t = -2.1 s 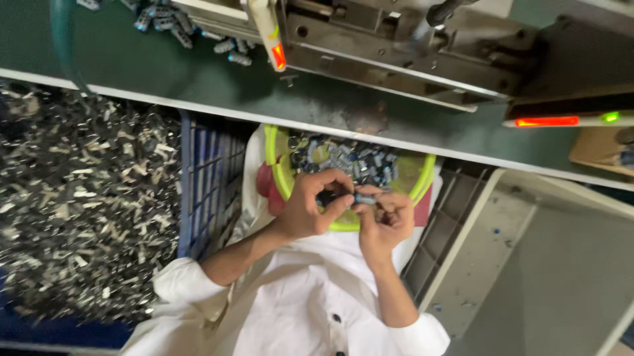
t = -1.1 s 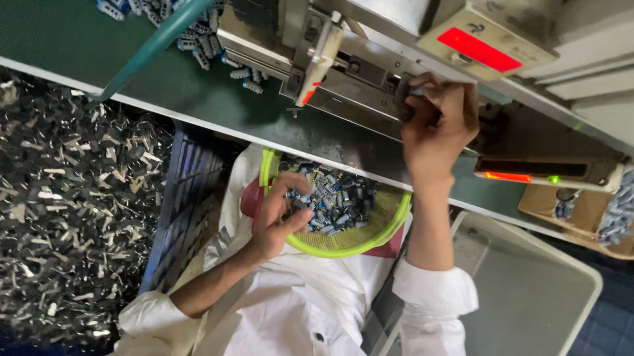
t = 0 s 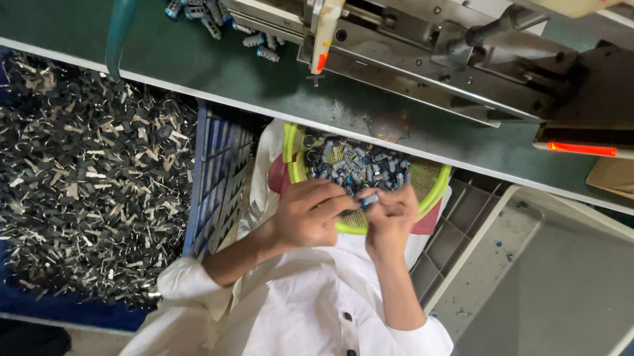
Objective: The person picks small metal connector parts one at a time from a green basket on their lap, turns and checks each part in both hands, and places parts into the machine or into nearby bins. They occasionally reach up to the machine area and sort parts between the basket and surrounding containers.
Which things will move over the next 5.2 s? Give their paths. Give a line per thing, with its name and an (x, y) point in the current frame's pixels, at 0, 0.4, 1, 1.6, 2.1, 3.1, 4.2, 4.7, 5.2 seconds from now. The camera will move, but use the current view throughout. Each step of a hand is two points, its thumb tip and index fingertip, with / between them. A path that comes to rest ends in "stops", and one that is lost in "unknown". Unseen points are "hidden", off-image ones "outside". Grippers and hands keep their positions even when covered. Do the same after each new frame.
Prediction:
grey lock cylinder with blue cap: (369, 200) (474, 142) (427, 81) (378, 18) hidden hidden hidden hidden hidden
grey lock cylinder with blue cap: hidden hidden hidden (383, 214) (397, 213) (454, 37) (460, 37) stops
grey lock cylinder with blue cap: hidden hidden hidden hidden hidden hidden hidden (354, 30) outside
left hand: (325, 209)/(337, 206) (231, 152)/(263, 145) (397, 160)/(398, 147) (362, 204)/(371, 197) (380, 212)/(387, 211) (300, 159)/(298, 146) outside (362, 33)/(382, 31) (382, 91)/(414, 60)
right hand: (365, 203)/(385, 199) (457, 132)/(485, 139) (453, 75)/(457, 53) (367, 218)/(382, 203) (387, 207)/(387, 201) (458, 44)/(465, 36) (338, 211)/(333, 202) (318, 241)/(315, 236) (318, 233)/(311, 227)

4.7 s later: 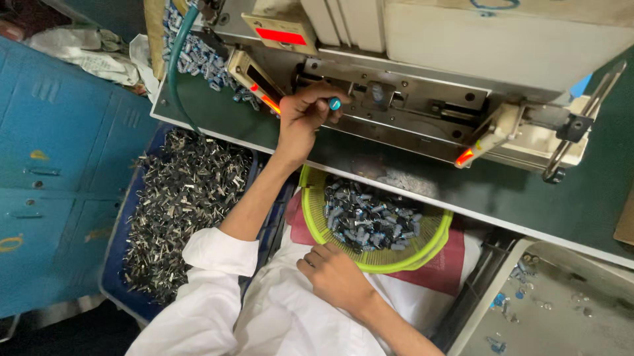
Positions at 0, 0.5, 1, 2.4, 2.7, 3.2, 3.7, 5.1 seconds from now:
grey lock cylinder with blue cap: (335, 103) (179, 24) hidden hidden hidden hidden hidden hidden
grey lock cylinder with blue cap: hidden hidden hidden (365, 245) (384, 241) (418, 167) (395, 103) hidden
black-headed key: hidden hidden hidden (332, 234) (306, 214) hidden hidden hidden
left hand: (331, 102)/(344, 100) (332, 134)/(338, 109) (327, 161)/(334, 150) (343, 244)/(342, 240) (318, 218)/(314, 210) (308, 222)/(329, 239) (310, 210)/(327, 230) (336, 232)/(338, 225)
right hand: (312, 275)/(310, 269) (312, 266)/(307, 259) (356, 273)/(350, 266) (371, 254)/(390, 252) (378, 242)/(394, 236) (418, 162)/(440, 170) (426, 133)/(404, 115) (410, 101)/(409, 100)

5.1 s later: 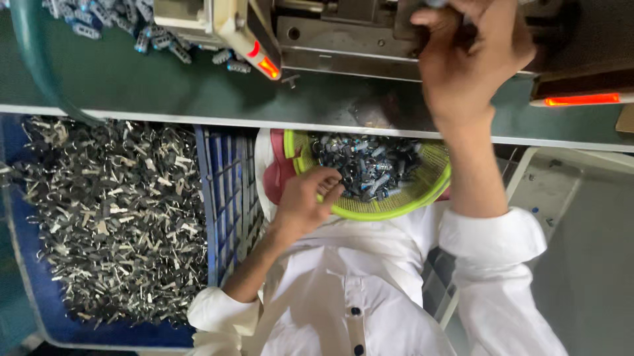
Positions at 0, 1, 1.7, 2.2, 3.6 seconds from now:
grey lock cylinder with blue cap: (436, 3) (409, 21) hidden hidden hidden
grey lock cylinder with blue cap: hidden (375, 189) (392, 164) (444, 2) hidden
black-headed key: hidden (355, 192) (311, 199) hidden hidden
left hand: (340, 187)/(337, 177) (358, 205)/(367, 183) (321, 205)/(326, 192) (290, 186)/(307, 183) (286, 201)/(297, 194)
right hand: (445, 4)/(455, 4) (380, 191)/(392, 185) (390, 165)/(415, 165) outside/(460, 4) (365, 189)/(383, 179)

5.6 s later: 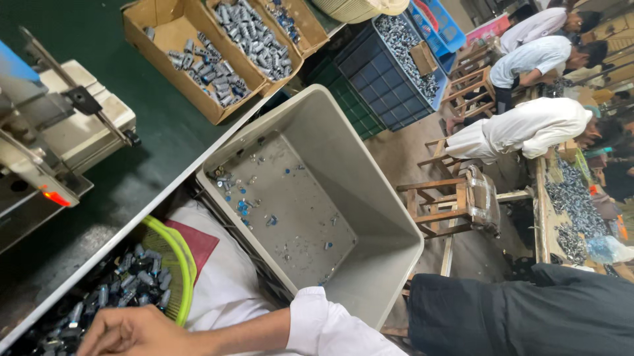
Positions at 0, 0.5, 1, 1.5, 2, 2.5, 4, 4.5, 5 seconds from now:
grey lock cylinder with blue cap: hidden hidden hidden hidden outside (132, 259) outside hidden hidden
grey lock cylinder with blue cap: hidden hidden hidden hidden hidden hidden hidden (114, 343) (79, 269)
right hand: outside outside outside outside outside (83, 297)/(94, 270) (110, 315)/(78, 313) (109, 347)/(116, 325) (33, 286)/(59, 270)

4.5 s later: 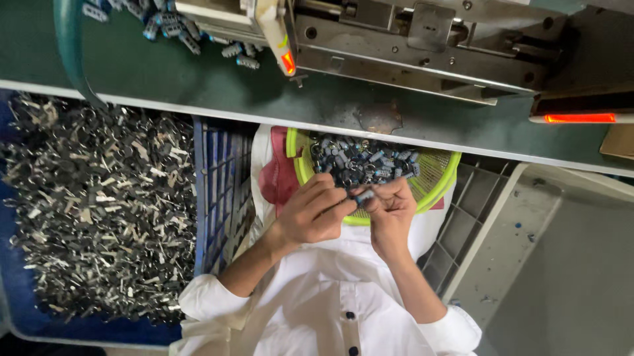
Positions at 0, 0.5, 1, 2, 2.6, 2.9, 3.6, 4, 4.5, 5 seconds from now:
grey lock cylinder with blue cap: (365, 197) (424, 149) (436, 23) (439, 27) hidden hidden hidden hidden hidden hidden
grey lock cylinder with blue cap: hidden hidden hidden (362, 201) (455, 10) (434, 24) (431, 32) hidden hidden hidden
grey lock cylinder with blue cap: hidden hidden hidden hidden hidden hidden (367, 191) (378, 189) (447, 37) hidden
black-headed key: hidden hidden hidden hidden hidden hidden (342, 190) (337, 213) hidden hidden
left hand: (342, 204)/(351, 200) (330, 204)/(326, 195) (311, 209)/(324, 217) (339, 219)/(338, 214) (357, 134)/(355, 128) (352, 149)/(348, 140) (353, 201)/(352, 183) (359, 213)/(354, 209) (332, 205)/(336, 205) (312, 203)/(316, 203)
right hand: (366, 197)/(380, 192) (425, 140)/(446, 148) (456, 26)/(448, 26) (356, 205)/(372, 195) (456, 18)/(468, 13) (462, 25)/(449, 24) (369, 199)/(372, 189) (370, 198)/(390, 185) (461, 40)/(476, 47) (422, 142)/(426, 138)

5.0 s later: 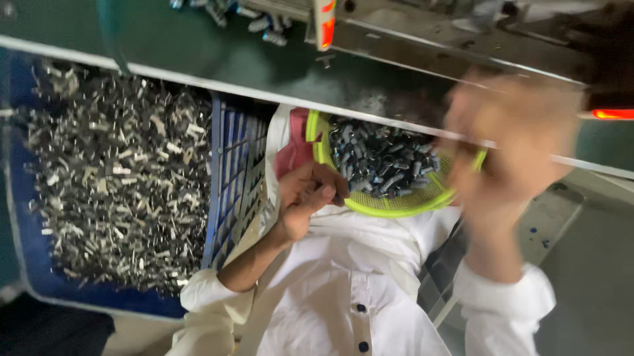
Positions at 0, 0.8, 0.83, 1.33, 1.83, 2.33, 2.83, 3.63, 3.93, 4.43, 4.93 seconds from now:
grey lock cylinder with blue cap: hidden hidden hidden hidden hidden (383, 193) (398, 185) outside hidden hidden hidden
grey lock cylinder with blue cap: hidden hidden hidden hidden hidden hidden hidden hidden hidden (371, 176) (411, 160)
left hand: (327, 188)/(330, 189) (354, 201)/(367, 193) (349, 206)/(361, 196) (383, 180)/(373, 167) (380, 167)/(374, 163) (366, 198)/(370, 188) (347, 208)/(355, 198) (350, 181)/(354, 197) (362, 185)/(364, 198) (360, 187)/(358, 174) (253, 203)/(257, 180)
right hand: (452, 131)/(457, 126) (378, 192)/(392, 187) (380, 190)/(392, 186) (525, 62)/(546, 62) unknown

